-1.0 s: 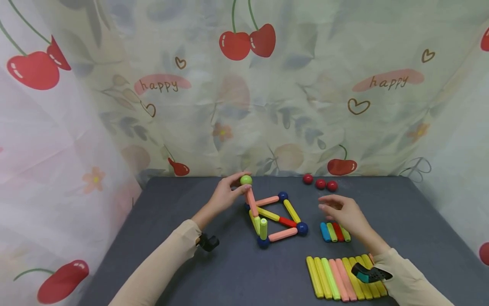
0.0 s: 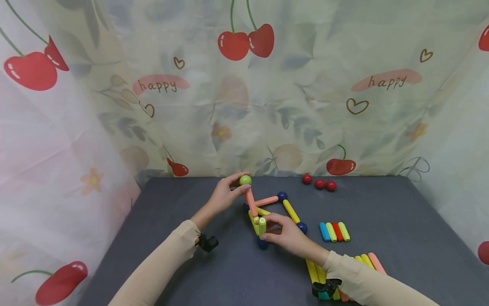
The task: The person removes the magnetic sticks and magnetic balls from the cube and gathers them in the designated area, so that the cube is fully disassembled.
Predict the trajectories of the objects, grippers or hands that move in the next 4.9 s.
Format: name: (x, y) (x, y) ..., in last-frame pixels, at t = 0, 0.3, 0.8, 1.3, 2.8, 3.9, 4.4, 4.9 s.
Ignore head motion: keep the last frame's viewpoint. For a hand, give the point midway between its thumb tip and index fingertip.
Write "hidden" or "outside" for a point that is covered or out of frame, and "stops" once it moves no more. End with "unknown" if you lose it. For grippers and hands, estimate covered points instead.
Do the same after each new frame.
long lime-green magnetic stick: (262, 228) (263, 227) (260, 230) (262, 228) (358, 234) (390, 272) stops
right hand: (258, 226) (257, 223) (254, 226) (256, 222) (347, 221) (379, 255) stops

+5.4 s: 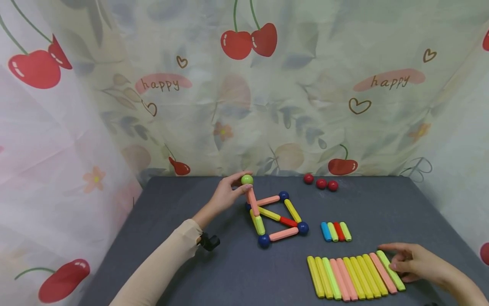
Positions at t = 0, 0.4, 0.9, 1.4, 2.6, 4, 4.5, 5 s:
lime-green magnetic ball: (247, 180) (247, 180) (247, 181) (247, 180) (233, 197) (234, 215) (234, 216) (233, 197)
long pink magnetic stick: (253, 201) (253, 201) (253, 201) (253, 201) (248, 218) (253, 232) stops
short lime-green magnetic stick: (260, 225) (260, 225) (260, 225) (260, 225) (261, 238) (269, 247) stops
long pink magnetic stick: hidden hidden hidden hidden (237, 213) hidden (237, 232) (237, 224)
square frame of magnetic sticks and blue balls: (276, 218) (276, 218) (276, 218) (276, 218) (267, 222) (266, 230) (265, 230) (268, 226)
left hand: (252, 179) (251, 179) (253, 188) (254, 191) (242, 218) (246, 228) (249, 222) (252, 227)
right hand: (379, 252) (366, 230) (296, 194) (245, 178) (229, 201) (230, 217) (229, 217) (229, 197)

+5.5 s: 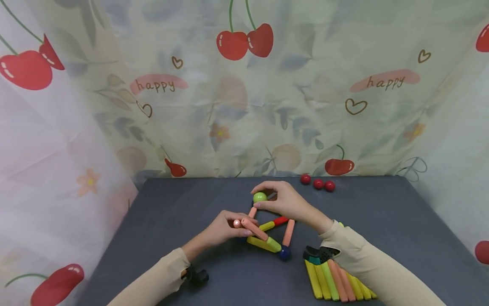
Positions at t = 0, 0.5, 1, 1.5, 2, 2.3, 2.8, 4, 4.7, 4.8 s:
lime-green magnetic ball: (260, 199) (305, 199) (340, 188) stops
right hand: (253, 199) (298, 197) (332, 185) (335, 186) (334, 186) (335, 185) (336, 183) (260, 228) stops

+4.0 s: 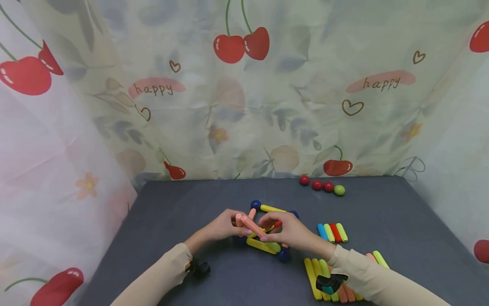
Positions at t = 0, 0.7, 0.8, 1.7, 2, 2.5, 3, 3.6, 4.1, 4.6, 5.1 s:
long pink magnetic stick: (253, 226) (254, 227) (254, 227) (257, 232) (258, 225) (289, 228) (300, 248) (301, 255) (302, 262) (305, 277) (306, 279)
short lime-green magnetic stick: (274, 246) (274, 246) (274, 246) (275, 248) (274, 245) (274, 245) (274, 245) (269, 227) stops
long pink magnetic stick: (239, 222) (240, 225) (239, 225) (239, 233) (238, 232) (239, 232) (239, 232) (236, 220) stops
square frame of magnetic sticks and blue balls: (269, 228) (269, 228) (269, 228) (266, 232) (265, 231) (265, 230) (265, 230) (259, 216) stops
left hand: (252, 227) (248, 230) (248, 231) (248, 241) (248, 241) (248, 241) (250, 241) (248, 230) stops
right hand: (258, 229) (255, 231) (255, 230) (255, 231) (257, 224) (283, 219) (294, 235) (293, 240) (293, 248) (295, 259) (295, 258)

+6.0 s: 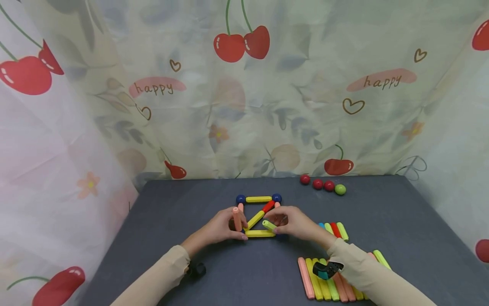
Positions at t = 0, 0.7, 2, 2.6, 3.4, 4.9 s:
short lime-green magnetic stick: (270, 226) (272, 224) (320, 214) (349, 224) (349, 231) (349, 230)
right hand: (267, 222) (268, 221) (315, 208) (341, 217) (342, 221) (265, 202)

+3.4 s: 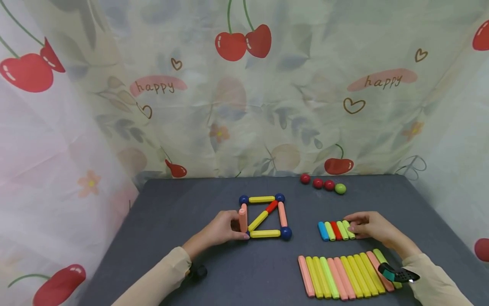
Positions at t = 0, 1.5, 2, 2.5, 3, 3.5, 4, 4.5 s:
right hand: (342, 220) (266, 201) (241, 212) (239, 213) (239, 214) (242, 212) (241, 214) (243, 210)

